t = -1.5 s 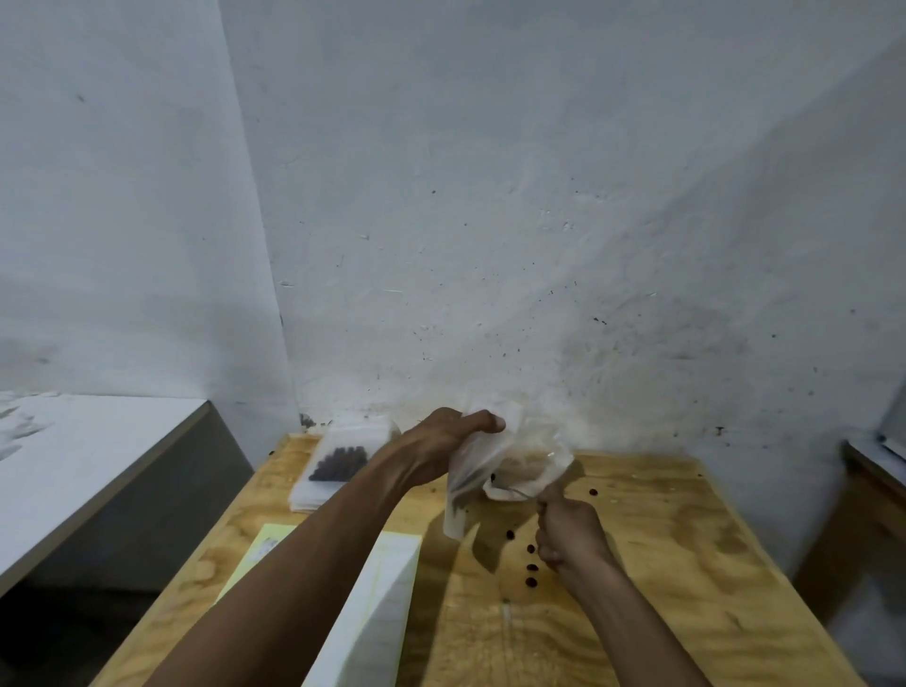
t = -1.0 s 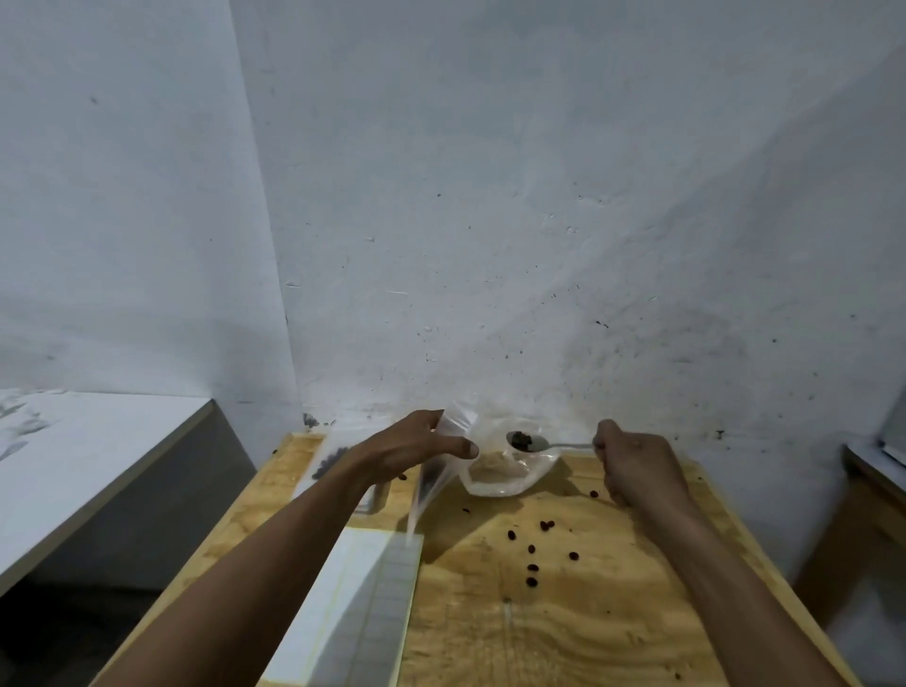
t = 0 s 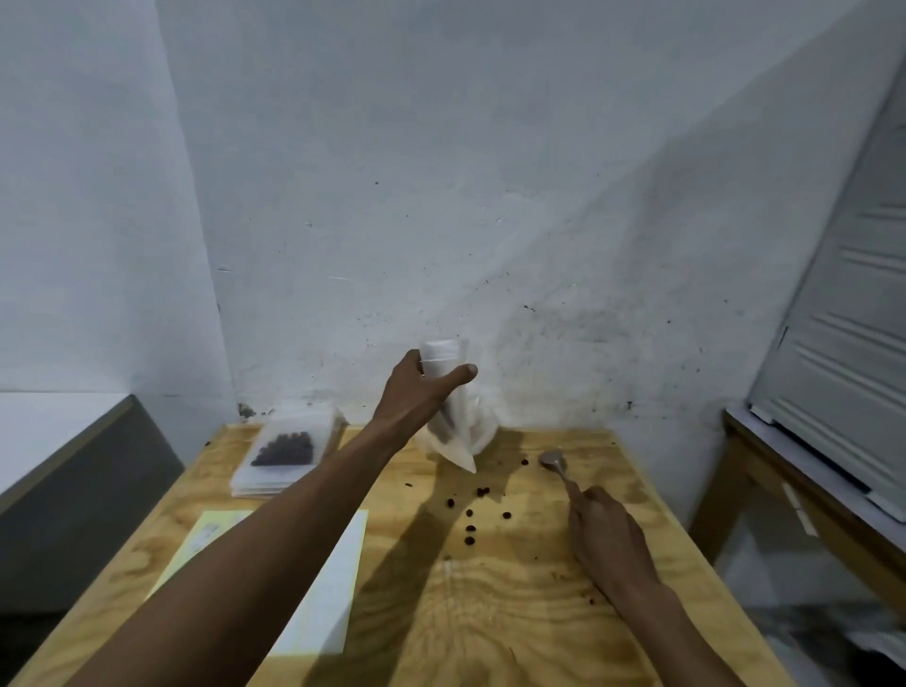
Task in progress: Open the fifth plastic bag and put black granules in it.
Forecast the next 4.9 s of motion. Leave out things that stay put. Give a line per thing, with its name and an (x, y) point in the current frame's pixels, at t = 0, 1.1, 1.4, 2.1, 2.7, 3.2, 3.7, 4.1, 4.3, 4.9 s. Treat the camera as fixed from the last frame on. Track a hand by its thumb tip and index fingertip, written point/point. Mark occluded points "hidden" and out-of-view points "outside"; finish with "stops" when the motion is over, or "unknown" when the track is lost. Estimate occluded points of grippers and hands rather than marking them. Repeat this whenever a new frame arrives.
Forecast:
zip pouch of black granules: (449, 405) (454, 433) (443, 449) (405, 430) (401, 376) (311, 381) (163, 438) (152, 453) (152, 455) (256, 432)
small white sticker label: hidden hidden hidden hidden hidden (235, 521) (231, 517) (228, 515) (226, 513) (249, 390)
left hand: (472, 366)/(444, 357) (449, 360)/(447, 373) (449, 369)/(449, 383) (400, 352)/(402, 366) (388, 369)/(377, 379) (308, 357)/(302, 375) (154, 408)/(159, 405) (145, 425)/(151, 423) (141, 422)/(149, 420) (238, 385)/(254, 385)
right hand: (580, 502)/(566, 467) (490, 378)/(496, 358) (462, 375)/(462, 379) (450, 373)/(466, 400) (409, 403)/(413, 405) (336, 393)/(341, 397) (276, 512)/(279, 522) (276, 509)/(269, 520) (263, 503)/(270, 521) (276, 385)/(283, 385)

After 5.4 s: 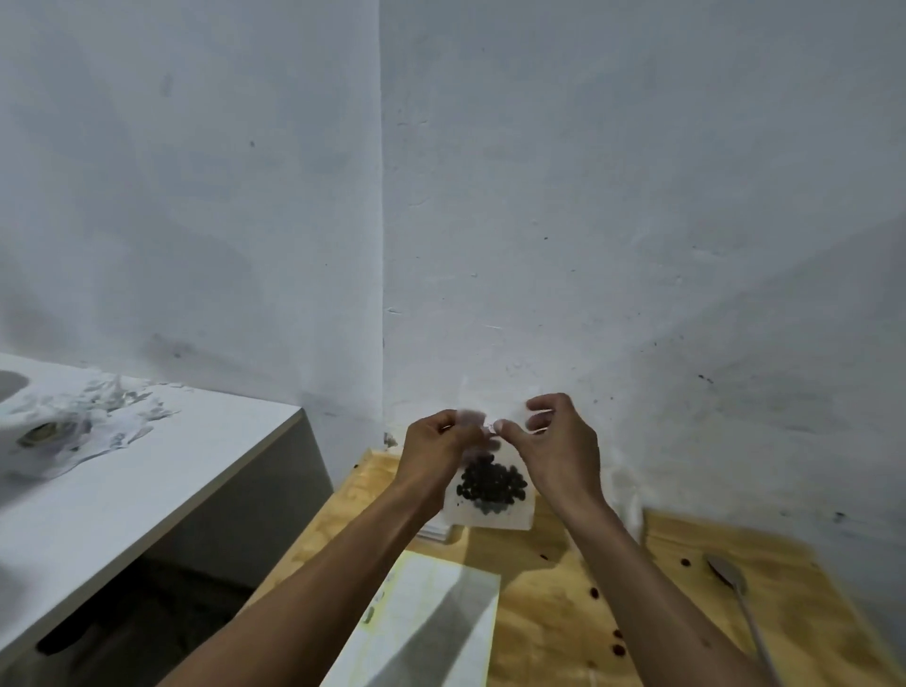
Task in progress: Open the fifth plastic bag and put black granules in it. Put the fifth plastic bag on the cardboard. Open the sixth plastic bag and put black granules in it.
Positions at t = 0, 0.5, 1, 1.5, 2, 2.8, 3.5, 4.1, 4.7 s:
zip pouch of black granules: (494, 465) (565, 495) (798, 549) (822, 592) (810, 587) (773, 586) stops
zip pouch of black granules: (422, 486) (422, 486) (422, 486) (422, 486) (422, 486) (440, 487) (380, 462) (323, 454) (371, 475)
small white sticker label: (490, 428) (551, 448) (784, 512) (810, 570) (799, 562) (770, 560) stops
small white sticker label: (349, 563) (349, 563) (349, 563) (349, 563) (349, 563) (349, 563) (349, 563) (349, 568) (382, 456)
left hand: (487, 428)/(486, 423) (533, 450)/(535, 444) (765, 558)/(711, 507) (801, 619)/(788, 591) (803, 615)/(779, 576) (432, 466)/(404, 467) (371, 428)/(370, 434) (307, 434)/(307, 442) (349, 444)/(358, 438)
right hand: (496, 418)/(528, 404) (551, 449)/(555, 451) (773, 546)/(798, 535) (819, 604)/(815, 578) (811, 597)/(798, 568) (487, 499)/(481, 520) (414, 486)/(415, 483) (359, 550)/(359, 562) (399, 452)/(392, 456)

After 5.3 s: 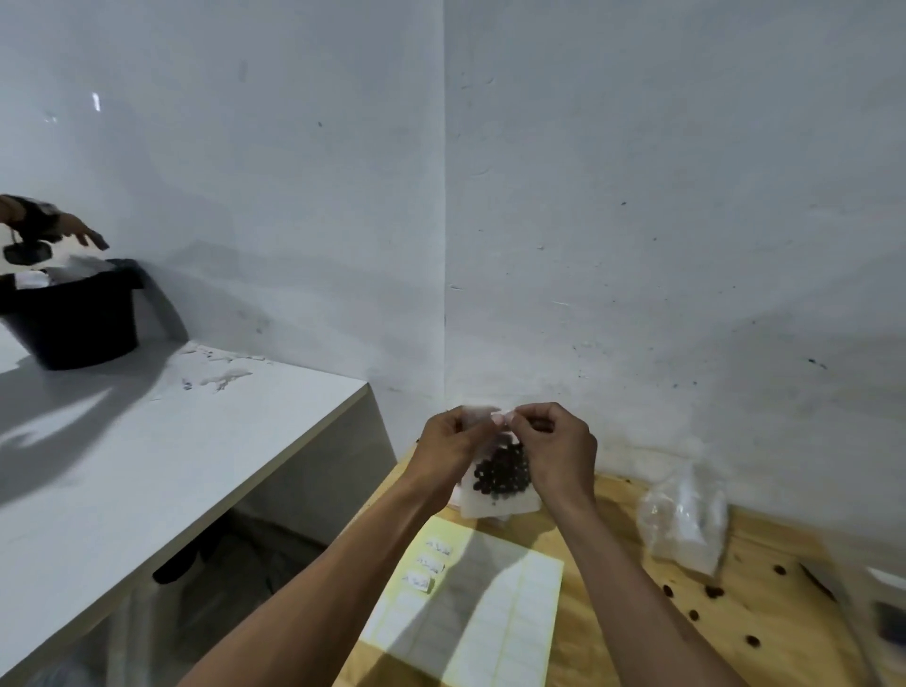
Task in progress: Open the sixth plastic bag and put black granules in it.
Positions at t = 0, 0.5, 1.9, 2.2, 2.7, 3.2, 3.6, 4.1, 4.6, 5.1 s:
zip pouch of black granules: (500, 459) (521, 485) outside outside outside stops
zip pouch of black granules: (484, 472) (484, 472) (484, 472) (484, 472) (484, 472) (493, 469) (499, 442) (426, 449) (410, 460) (417, 459)
small white sticker label: (501, 419) (523, 442) outside (904, 568) (896, 568) (888, 569) stops
left hand: (502, 415)/(503, 416) (513, 441)/(513, 437) outside/(874, 623) outside (693, 430)/(702, 418) (474, 466)/(460, 472) (478, 415)/(465, 442) (395, 405)/(400, 412) (382, 414)/(387, 420) (388, 413)/(395, 419)
right hand: (510, 412)/(517, 415) (529, 437)/(531, 444) outside outside (785, 430)/(773, 419) (517, 483)/(519, 501) (524, 458)/(521, 462) (457, 532)/(460, 544) (460, 540)/(463, 553) (457, 552)/(459, 557)

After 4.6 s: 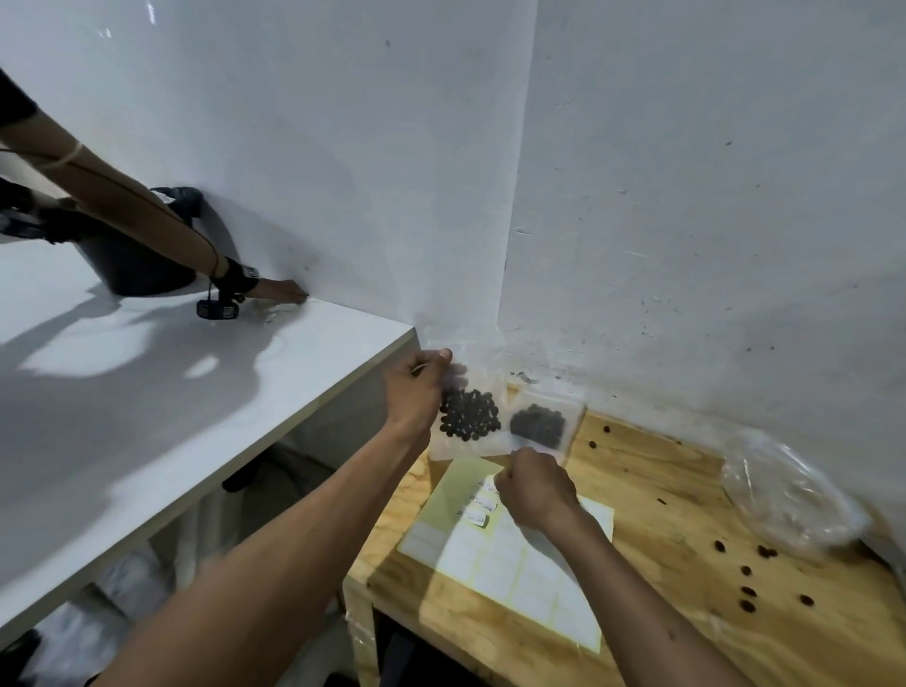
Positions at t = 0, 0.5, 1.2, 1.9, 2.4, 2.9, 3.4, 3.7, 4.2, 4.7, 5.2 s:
zip pouch of black granules: (469, 401) (476, 400) (497, 403) (594, 417) (599, 430) (681, 434) outside outside outside stops
small white sticker label: hidden hidden (519, 414) (602, 373) (607, 387) (691, 391) outside outside outside stops
left hand: (445, 353)/(448, 360) (452, 353)/(456, 360) (475, 348)/(484, 357) (605, 365)/(598, 359) (599, 374)/(599, 381) (690, 410)/(666, 412) outside outside outside (598, 383)/(585, 373) (526, 422)/(505, 415)
right hand: (514, 480)/(520, 491) (511, 491)/(517, 494) (530, 415)/(525, 435) (610, 365)/(619, 370) (621, 376)/(620, 391) (695, 447)/(710, 430) outside outside outside (661, 425)/(650, 424) (564, 428)/(563, 439)

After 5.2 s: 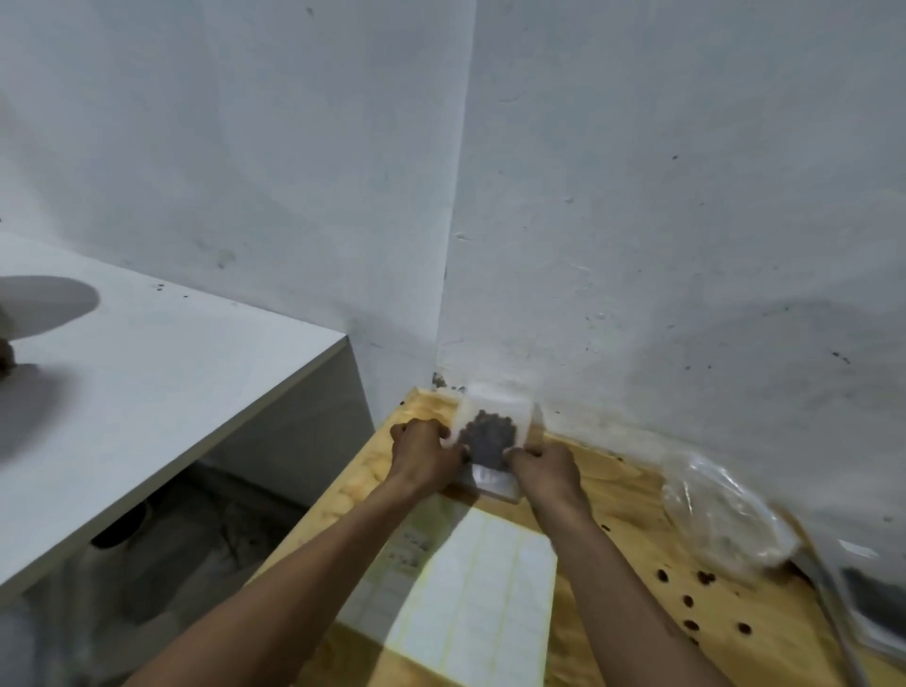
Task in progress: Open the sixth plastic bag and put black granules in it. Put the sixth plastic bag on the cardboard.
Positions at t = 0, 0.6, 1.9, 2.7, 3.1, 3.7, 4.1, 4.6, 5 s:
zip pouch of black granules: (488, 435) (409, 400) (511, 452) (551, 451) (568, 451) (821, 486) (899, 582) (898, 592) (885, 584)
small white sticker label: hidden (421, 544) (519, 410) (564, 409) (589, 406) (852, 443) (905, 549) (901, 553) (895, 551)
left hand: (467, 446)/(445, 437) (382, 373)/(388, 384) (506, 404)/(511, 400) (549, 409)/(550, 401) (568, 408)/(565, 399) (810, 498)/(763, 455) outside/(888, 596) outside/(882, 585) (882, 470)/(850, 436)
right hand: (507, 452)/(505, 464) (431, 511)/(451, 516) (531, 407)/(539, 413) (577, 407)/(576, 410) (597, 422)/(593, 422) (852, 496)/(887, 472) outside outside outside

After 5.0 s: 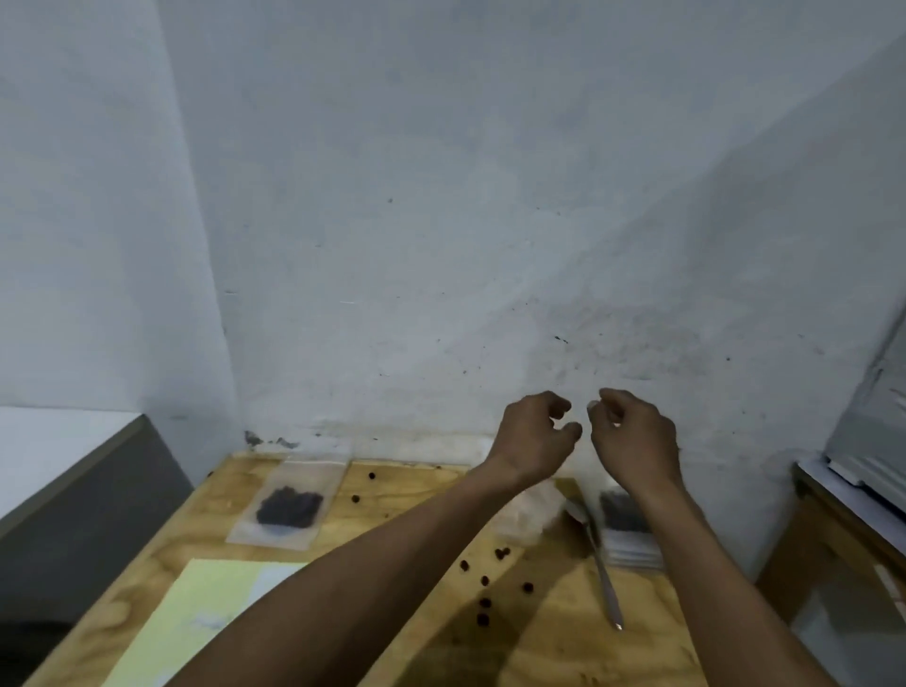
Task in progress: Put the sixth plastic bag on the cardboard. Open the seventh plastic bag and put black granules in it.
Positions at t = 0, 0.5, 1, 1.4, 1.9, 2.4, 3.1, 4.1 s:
zip pouch of black granules: (292, 501) (303, 509) (294, 472) (205, 475) (182, 496) (177, 506) (177, 517) (191, 518)
small white sticker label: (612, 482) (593, 484) hidden hidden hidden hidden hidden hidden
left hand: (579, 423)/(565, 401) (301, 473)/(286, 484) (276, 485)/(262, 488) (180, 439)/(182, 449) (150, 460)/(155, 466) (143, 467)/(151, 473) (145, 477)/(151, 485) (162, 484)/(166, 492)
right hand: (595, 404)/(601, 393) (335, 492)/(333, 509) (315, 484)/(311, 483) (255, 521)/(264, 525) (223, 624)/(231, 626) (232, 604)/(241, 615) (238, 615)/(242, 614) (218, 617)/(215, 613)

